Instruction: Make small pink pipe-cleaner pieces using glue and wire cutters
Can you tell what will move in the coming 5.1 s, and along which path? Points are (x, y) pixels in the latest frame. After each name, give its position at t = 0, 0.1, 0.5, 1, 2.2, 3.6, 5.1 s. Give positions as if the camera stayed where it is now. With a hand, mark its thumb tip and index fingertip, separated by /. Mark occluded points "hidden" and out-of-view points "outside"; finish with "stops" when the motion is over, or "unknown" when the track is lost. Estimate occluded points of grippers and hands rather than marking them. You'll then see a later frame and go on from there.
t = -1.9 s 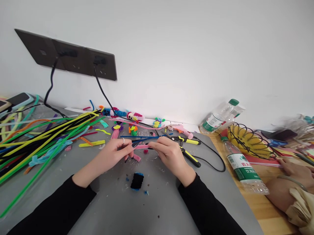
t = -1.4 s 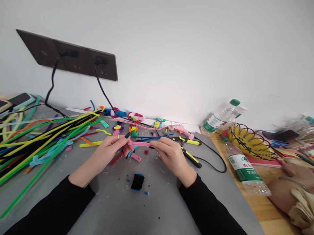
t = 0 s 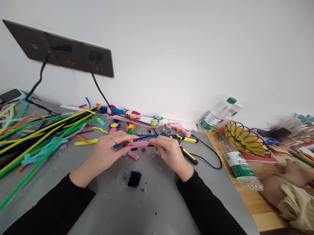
pink pipe cleaner: (138, 144) (138, 144) (139, 144) (140, 144) (140, 143) (140, 145) (141, 136)
left hand: (134, 143)/(137, 139) (134, 143)/(138, 142) (134, 141)/(136, 145) (130, 139)/(134, 146) (131, 141)/(130, 146) (128, 145)/(125, 153) (123, 138)/(121, 145)
right hand: (156, 141)/(146, 144) (155, 141)/(145, 145) (155, 141)/(146, 144) (154, 142)/(146, 145) (151, 142)/(149, 147) (151, 143)/(150, 149) (159, 134)/(155, 135)

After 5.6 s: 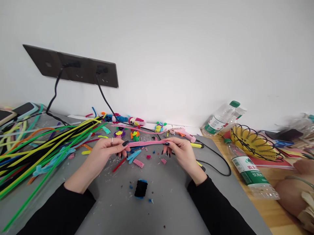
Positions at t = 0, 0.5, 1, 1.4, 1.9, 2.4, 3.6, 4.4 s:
pink pipe cleaner: (146, 143) (145, 144) (144, 144) (145, 142) (145, 152) (144, 153) (145, 150) (145, 153)
left hand: (128, 145)/(125, 154) (130, 146)/(125, 154) (128, 144)/(126, 149) (131, 143)/(126, 153) (138, 151)/(135, 160) (139, 151)/(139, 159) (137, 148)/(140, 152) (141, 152)/(145, 152)
right hand: (165, 141)/(159, 143) (166, 142)/(159, 144) (165, 142)/(160, 147) (162, 143)/(158, 138) (150, 154)/(148, 152) (152, 154)/(147, 154) (154, 148)/(152, 153) (154, 149)/(152, 156)

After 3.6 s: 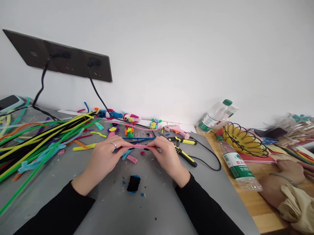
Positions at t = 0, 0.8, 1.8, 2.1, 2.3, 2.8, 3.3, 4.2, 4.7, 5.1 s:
left hand: (130, 144)/(133, 148) (134, 148)/(139, 148) (135, 151)/(140, 149) (136, 153)/(139, 150) (136, 152)/(141, 152) (136, 152)/(141, 154) (133, 148)/(137, 147) (133, 148)/(137, 148) (129, 148)/(137, 146) (129, 149)/(136, 148)
right hand: (148, 144)/(146, 149) (148, 145)/(145, 151) (148, 146)/(146, 153) (146, 148)/(144, 155) (146, 148)/(144, 155) (146, 148)/(143, 152) (145, 148)/(142, 148) (147, 147)/(140, 148) (145, 147)/(140, 146) (144, 149)/(140, 151)

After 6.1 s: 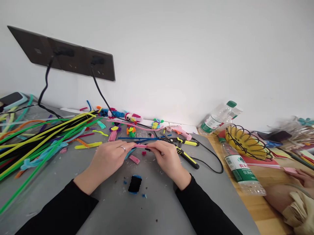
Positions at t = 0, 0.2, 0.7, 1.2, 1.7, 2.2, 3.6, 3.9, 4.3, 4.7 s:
pink pipe cleaner: (141, 146) (141, 145) (141, 144) (140, 146) (141, 146) (141, 147) (135, 147) (129, 149) stops
left hand: (130, 145)/(137, 145) (132, 146)/(136, 143) (130, 145)/(134, 146) (134, 146)/(138, 144) (131, 145)/(137, 146) (133, 144)/(138, 147) (138, 148)/(135, 156) (136, 147)/(130, 163) (136, 147)/(129, 162) (135, 147)/(130, 160)
right hand: (150, 145)/(144, 148) (152, 144)/(146, 147) (152, 144)/(145, 146) (151, 145)/(145, 148) (151, 146)/(144, 148) (149, 147)/(142, 148) (145, 150)/(142, 152) (143, 154)/(139, 155) (143, 153)/(139, 153) (144, 152)/(140, 153)

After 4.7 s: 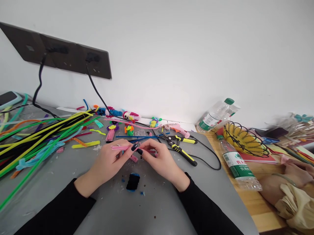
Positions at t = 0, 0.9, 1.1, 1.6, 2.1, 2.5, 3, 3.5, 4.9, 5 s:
pink pipe cleaner: (125, 148) (126, 147) (126, 147) (127, 148) (142, 153) (143, 153) (146, 155) (143, 145) (133, 158) (134, 159)
left hand: (132, 145)/(127, 158) (133, 144)/(131, 156) (133, 145)/(132, 156) (134, 146)/(134, 156) (133, 156)/(145, 141) (133, 149)/(142, 141) (135, 149)/(139, 150) (132, 145)/(134, 149) (133, 153)/(132, 154) (135, 155)/(136, 156)
right hand: (141, 151)/(138, 151) (141, 151)/(139, 153) (141, 150)/(139, 152) (140, 148)/(142, 154) (144, 144)/(146, 151) (143, 145)/(144, 150) (137, 152)/(139, 152) (143, 151)/(135, 150) (148, 154)/(139, 153) (148, 153)/(138, 154)

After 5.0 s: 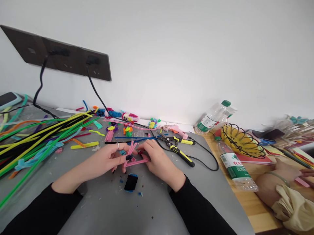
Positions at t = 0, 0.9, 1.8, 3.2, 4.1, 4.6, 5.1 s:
pink pipe cleaner: (132, 159) (135, 152) (132, 156) (131, 141) (130, 157) (128, 157) (125, 158)
pink hot glue gun: hidden (179, 128) (179, 124) (166, 122) (174, 121) (163, 137) (149, 143)
left hand: (133, 156)/(134, 157) (131, 154)/(130, 155) (134, 153)/(141, 145) (132, 127)/(131, 124) (135, 147)/(134, 152) (134, 146)/(133, 148) (129, 147)/(130, 148)
right hand: (146, 154)/(137, 155) (183, 133)/(183, 129) (184, 133)/(182, 127) (172, 130)/(170, 130) (173, 134)/(175, 127) (165, 144)/(173, 145) (153, 150)/(158, 149)

